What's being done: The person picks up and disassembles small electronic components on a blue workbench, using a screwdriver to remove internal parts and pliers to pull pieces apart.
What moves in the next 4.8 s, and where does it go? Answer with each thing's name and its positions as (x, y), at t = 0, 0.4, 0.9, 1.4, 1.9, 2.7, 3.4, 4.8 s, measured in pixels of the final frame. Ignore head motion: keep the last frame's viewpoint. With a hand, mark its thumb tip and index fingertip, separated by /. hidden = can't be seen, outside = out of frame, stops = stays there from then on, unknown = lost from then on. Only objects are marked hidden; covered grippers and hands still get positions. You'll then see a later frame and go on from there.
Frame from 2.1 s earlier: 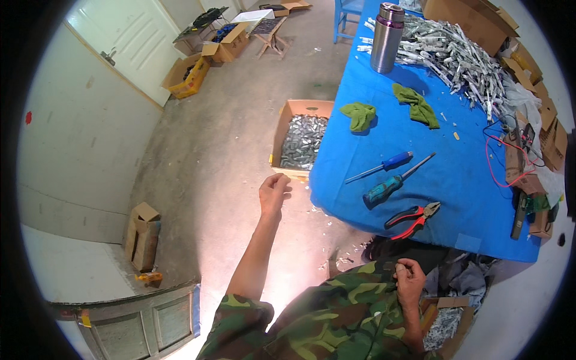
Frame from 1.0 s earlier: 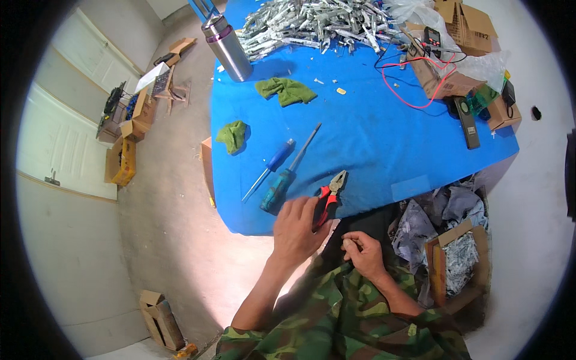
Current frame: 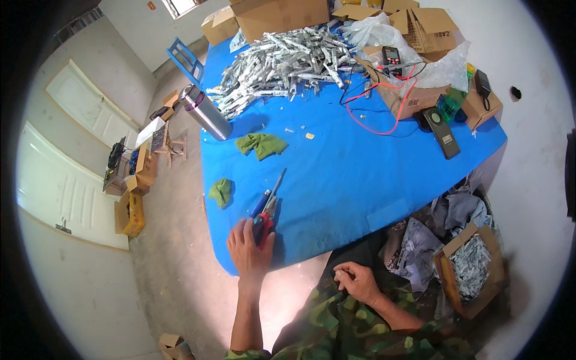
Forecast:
white plastic electronic component with green circuit board: hidden hidden (326, 74) (331, 74) (329, 66) (332, 184) (338, 237) (345, 244)
left hand: (268, 236)/(250, 220) (243, 227)/(227, 216) (210, 218)/(209, 216) (212, 221)/(209, 219) (213, 222)/(210, 221) (215, 216)/(209, 211) (214, 215)/(208, 210) (212, 213)/(204, 210)
right hand: (339, 274)/(336, 270) (336, 276)/(333, 271) (341, 210)/(337, 204) (337, 84)/(343, 78) (336, 84)/(340, 87) (350, 204)/(340, 191) (356, 242)/(335, 238) (356, 253)/(335, 251)

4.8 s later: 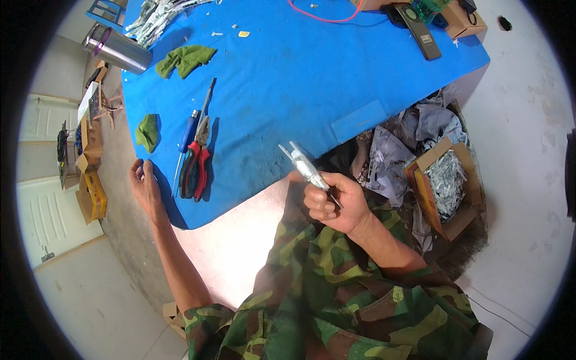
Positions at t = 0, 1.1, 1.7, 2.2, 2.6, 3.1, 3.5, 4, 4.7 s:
white plastic electronic component with green circuit board: (308, 169) (302, 171) (293, 189) (288, 227) (290, 237) (290, 241) (291, 240) (292, 239) (283, 244)
left hand: (146, 162)/(140, 160) (145, 161)/(139, 160) (134, 168)/(132, 170) (260, 199)/(264, 187) (268, 199)/(280, 211) (268, 198)/(284, 214) (268, 196)/(285, 210) (272, 196)/(286, 208) (266, 195)/(278, 214)
right hand: (324, 175)/(295, 175) (321, 175)/(302, 183) (315, 183)/(295, 198) (310, 207)/(291, 226) (301, 237)/(304, 246) (305, 243)/(304, 249) (305, 245)/(307, 247) (306, 244)/(301, 245) (299, 248)/(305, 247)

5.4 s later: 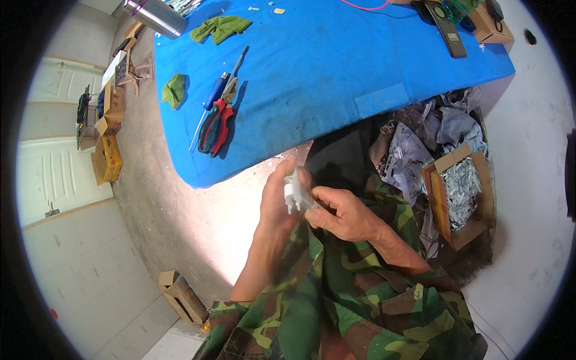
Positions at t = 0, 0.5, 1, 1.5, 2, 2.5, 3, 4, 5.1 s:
white plastic electronic component with green circuit board: (298, 195) (314, 182) (319, 180) (312, 175) (319, 173) (325, 166) (330, 167) (329, 169) (330, 178)
left hand: (288, 154)/(298, 178) (292, 177)/(287, 159) (305, 191)/(304, 175) (307, 188)/(306, 197) (309, 188)/(305, 180) (329, 198)/(314, 182) (324, 199)/(317, 185) (334, 203)/(323, 193) (327, 214)/(317, 211)
right hand: (309, 214)/(313, 214) (325, 197)/(313, 202) (334, 186)/(319, 204) (330, 187)/(324, 185) (332, 184)/(325, 182) (329, 178)/(323, 175) (333, 177)/(331, 180) (325, 171)/(329, 186) (325, 176)/(332, 194)

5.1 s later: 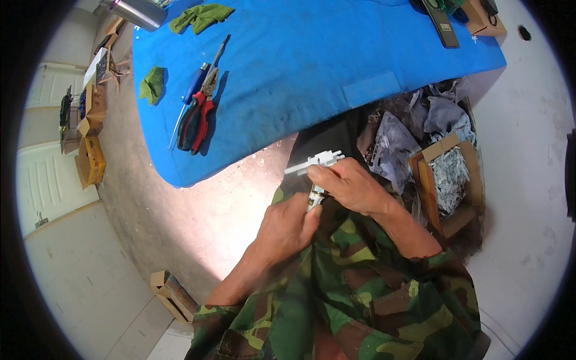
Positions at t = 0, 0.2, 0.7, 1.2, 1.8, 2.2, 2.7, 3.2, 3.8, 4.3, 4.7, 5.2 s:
white plastic electronic component with green circuit board: (318, 171) (315, 167) (317, 167) (305, 179) (308, 183) (310, 185) (309, 190) (308, 189) (312, 176) (315, 182) (314, 177) (320, 177)
left hand: (317, 209)/(306, 206) (313, 201)/(305, 195) (309, 192)/(310, 199) (316, 186)/(301, 159) (287, 163)/(301, 176) (291, 163)/(300, 177) (295, 159)/(308, 180) (289, 161)/(309, 176) (302, 170)/(308, 185) (305, 175)/(309, 195) (302, 166)/(317, 185) (302, 175)/(304, 176)
right hand: (313, 169)/(321, 188) (316, 182)/(313, 181) (324, 184)/(317, 170) (321, 195)/(316, 183) (319, 188)/(315, 186) (322, 187)/(317, 191) (321, 190)/(316, 186) (319, 190)/(313, 184) (325, 186)/(322, 178) (329, 191)/(325, 175) (331, 182)/(330, 164) (338, 188)/(332, 171)

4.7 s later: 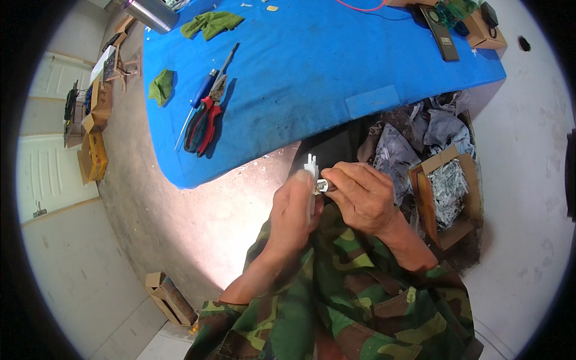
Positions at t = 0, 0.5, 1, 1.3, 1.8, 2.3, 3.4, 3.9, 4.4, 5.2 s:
white plastic electronic component with green circuit board: (315, 184) (321, 184) (320, 195) (317, 193) (312, 187) (323, 186) (314, 180) (314, 177) (317, 184) (318, 194)
left hand: (304, 173)/(317, 192) (304, 181)/(305, 183) (317, 204)/(312, 189) (313, 204)/(305, 196) (300, 178)/(316, 198) (306, 200)/(295, 177) (303, 188)/(308, 189) (305, 180)/(311, 191) (306, 190)/(309, 190) (304, 200)/(303, 178)
right hand: (331, 189)/(331, 172) (338, 195)/(332, 179) (335, 200)/(325, 190) (331, 202)/(325, 187) (333, 185)/(330, 175) (335, 191)/(331, 174) (326, 192)/(313, 183) (326, 192)/(326, 176) (328, 199)/(320, 193) (330, 191)/(321, 200)

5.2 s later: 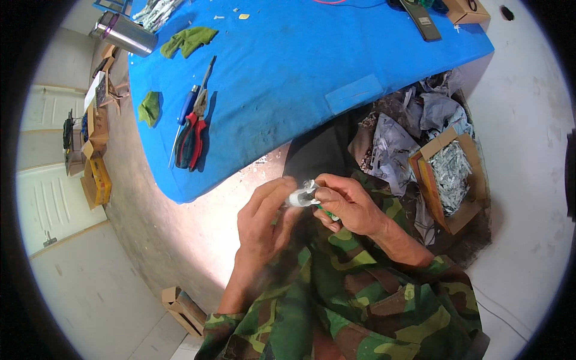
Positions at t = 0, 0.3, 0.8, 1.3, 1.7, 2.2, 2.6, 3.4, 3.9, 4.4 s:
left hand: (293, 202)/(289, 181) (270, 197)/(282, 201) (300, 211)/(301, 204) (286, 206)/(290, 189) (286, 210)/(293, 196) (272, 188)/(294, 194) (296, 198)/(299, 193) (296, 193)/(302, 192) (298, 199)/(298, 190) (290, 206)/(296, 195)
right hand: (317, 191)/(310, 201) (316, 203)/(313, 189) (320, 196)/(311, 206) (318, 189)/(310, 205) (319, 195)/(313, 205) (312, 207)/(312, 192) (310, 208)/(311, 193) (311, 202)/(311, 197) (315, 191)/(310, 196) (313, 207)/(310, 193)

